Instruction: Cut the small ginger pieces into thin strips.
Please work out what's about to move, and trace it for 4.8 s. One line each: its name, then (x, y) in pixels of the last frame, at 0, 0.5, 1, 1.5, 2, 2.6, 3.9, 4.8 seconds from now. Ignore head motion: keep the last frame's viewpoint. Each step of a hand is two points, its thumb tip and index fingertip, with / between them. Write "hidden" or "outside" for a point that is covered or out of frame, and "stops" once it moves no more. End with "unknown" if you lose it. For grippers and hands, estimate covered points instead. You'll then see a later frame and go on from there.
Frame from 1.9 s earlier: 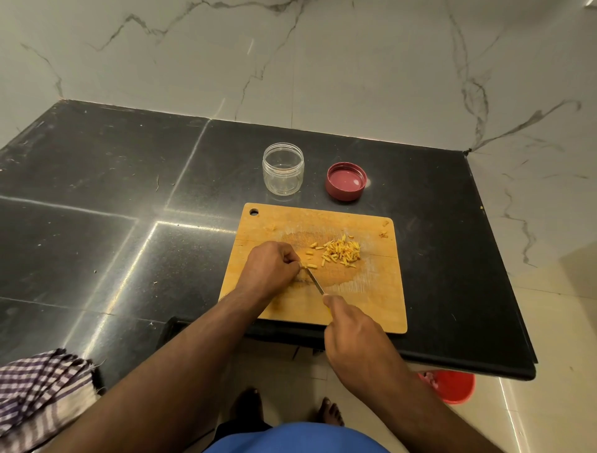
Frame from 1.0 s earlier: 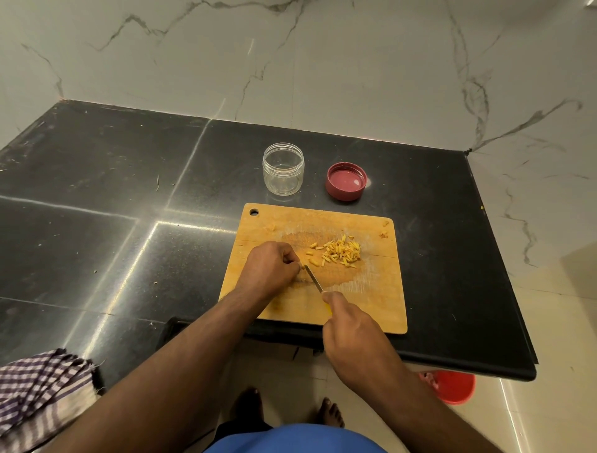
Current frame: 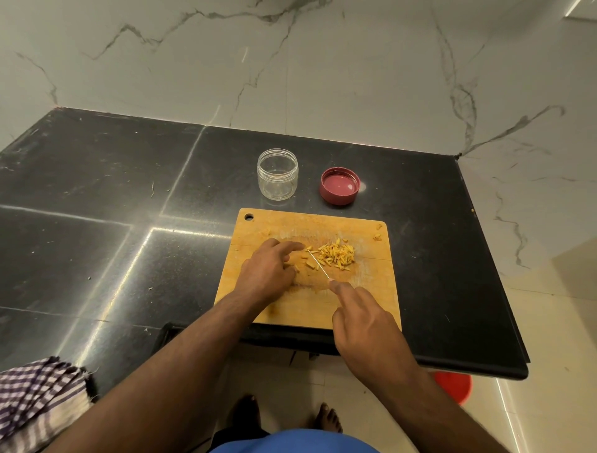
yellow-handled knife: (331, 280) (330, 290) (316, 289) (330, 291) (316, 290) (329, 294) (332, 293) (334, 297)
left hand: (294, 265)/(304, 242) (293, 265)/(294, 255) (292, 264)/(294, 264) (293, 266)/(292, 269) (291, 266)/(294, 270) (292, 266)/(294, 270) (277, 271)/(275, 265) (282, 265)/(285, 260)
right hand: (345, 320)/(338, 314) (334, 301)/(323, 279) (319, 304)/(309, 279) (335, 312)/(323, 285) (320, 305)/(310, 280) (333, 313)/(321, 292) (337, 307)/(327, 283) (344, 311)/(333, 289)

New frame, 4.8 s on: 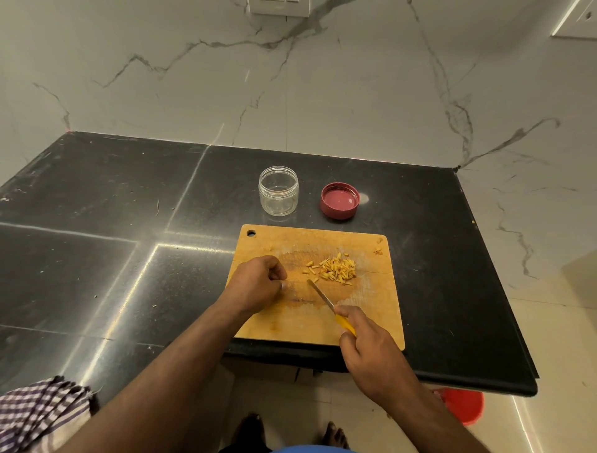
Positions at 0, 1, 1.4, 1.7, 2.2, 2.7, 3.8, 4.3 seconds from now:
yellow-handled knife: (336, 313) (328, 308) (320, 306) (316, 306) (329, 310) (327, 314) (316, 307) (323, 318)
right hand: (346, 327)/(335, 305) (333, 321)/(322, 300) (323, 321)/(313, 297) (320, 323)/(310, 298) (335, 332)/(323, 310) (332, 329)/(322, 309) (321, 323)/(312, 294) (330, 335)/(319, 307)

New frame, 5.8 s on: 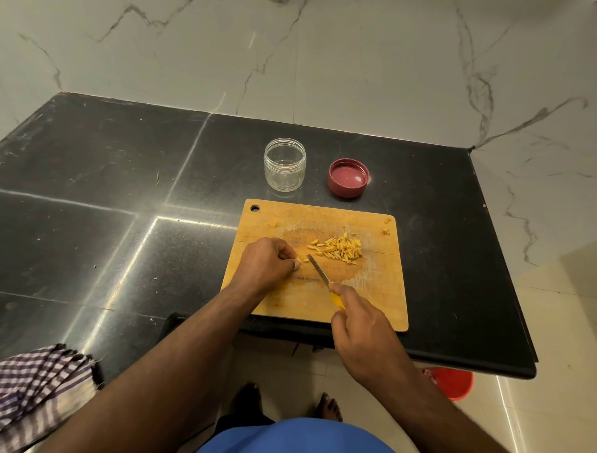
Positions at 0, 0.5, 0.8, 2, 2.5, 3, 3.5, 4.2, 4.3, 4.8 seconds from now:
yellow-handled knife: (331, 290) (315, 282) (327, 291) (361, 301) (339, 292) (315, 284) (334, 288) (335, 288) (327, 289) (315, 287)
right hand: (335, 306)/(325, 282) (320, 302)/(309, 275) (338, 328)/(330, 316) (375, 313)/(363, 296) (347, 304)/(332, 278) (320, 303)/(312, 271) (340, 306)/(331, 274) (340, 301)/(331, 271) (333, 303)/(323, 273) (320, 308)/(311, 277)

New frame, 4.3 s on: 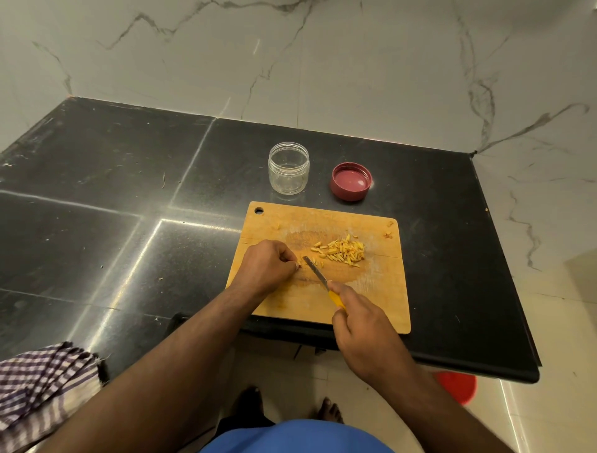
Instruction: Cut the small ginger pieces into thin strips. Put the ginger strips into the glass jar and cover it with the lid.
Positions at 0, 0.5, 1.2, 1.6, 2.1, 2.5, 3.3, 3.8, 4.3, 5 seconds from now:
yellow-handled knife: (330, 290) (318, 288) (324, 291) (314, 286) (338, 295) (345, 288) (343, 291) (302, 269) (283, 275) (287, 278)
left hand: (295, 261)/(296, 262) (296, 261)/(296, 264) (293, 261)/(296, 264) (293, 260)/(294, 264) (288, 257)/(295, 256) (280, 249)/(287, 245) (278, 247)/(286, 247) (260, 243)/(269, 240) (253, 240)/(261, 234) (285, 226)/(285, 212)
right hand: (335, 304)/(326, 274) (323, 309)/(314, 278) (328, 306)/(320, 275) (320, 305)/(311, 276) (343, 313)/(332, 285) (351, 310)/(342, 281) (351, 307)/(344, 279) (307, 295)/(299, 265) (290, 288)/(295, 260) (287, 185)/(282, 149)

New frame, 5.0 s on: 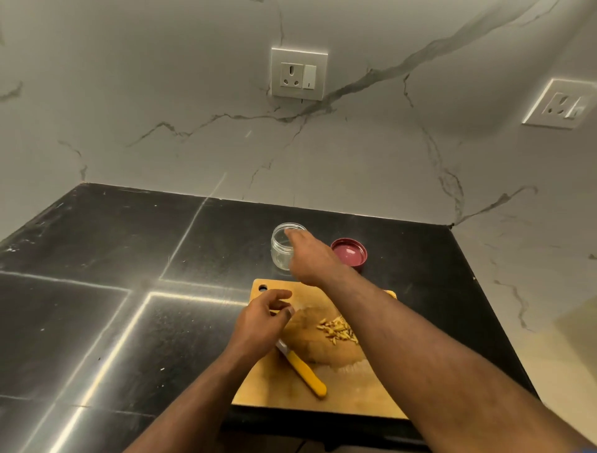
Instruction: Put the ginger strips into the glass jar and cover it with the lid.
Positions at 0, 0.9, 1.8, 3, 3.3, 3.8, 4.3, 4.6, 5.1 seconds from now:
clear glass jar: (289, 247) (291, 274) (278, 310) (288, 306) (293, 306) (298, 308) (308, 313) (307, 314) (288, 310)
bunch of ginger strips: (340, 330) (340, 330) (340, 330) (343, 329) (343, 327) (362, 304) (316, 313) (310, 315) (292, 310)
left hand: (293, 305)/(292, 291) (269, 254)/(297, 265) (252, 285)/(286, 292) (260, 284)/(293, 291) (265, 285)/(297, 293) (271, 285)/(300, 296) (281, 288)/(313, 296) (279, 288)/(313, 298) (264, 287)/(296, 295)
right hand: (293, 264)/(287, 232) (351, 269)/(341, 250) (337, 310)/(336, 301) (345, 332)/(338, 310) (347, 332)/(338, 322) (361, 306)/(353, 297) (318, 296)/(303, 286) (325, 278)/(317, 267) (340, 320)/(333, 311)

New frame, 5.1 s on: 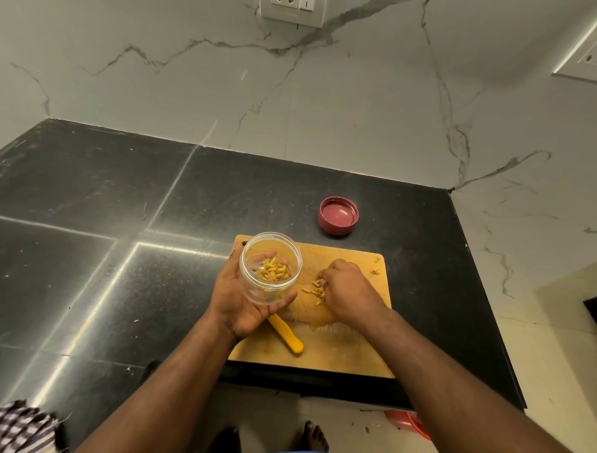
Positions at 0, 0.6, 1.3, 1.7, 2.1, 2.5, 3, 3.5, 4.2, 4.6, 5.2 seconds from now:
clear glass jar: (270, 269) (272, 269) (282, 273) (284, 274) (285, 275) (288, 281) (287, 286) (298, 284) (292, 278) stops
bunch of ginger strips: (272, 270) (274, 271) (284, 274) (287, 276) (288, 276) (290, 284) (288, 289) (296, 288) (293, 281) (288, 279) (288, 279)
bunch of ginger strips: (317, 290) (323, 300) (329, 301) (327, 309) (328, 315) (340, 309) (354, 302) (314, 311) hidden hidden hidden
left hand: (242, 244)/(279, 254) (243, 245)/(279, 254) (252, 248)/(287, 259) (254, 249)/(289, 259) (256, 250)/(291, 260) (260, 250)/(297, 262) (263, 254)/(297, 266) (275, 254)/(308, 266) (269, 250)/(301, 260) (263, 248)/(295, 257) (263, 249)/(295, 259)
right hand: (323, 282)/(317, 272) (321, 294)/(314, 283) (314, 300)/(320, 275) (319, 307)/(316, 295) (324, 312)/(316, 294) (324, 313)/(317, 304) (355, 289)/(348, 283) (309, 274)/(288, 263) (349, 262)/(338, 254) (347, 300)/(335, 296) (330, 315)/(323, 307)

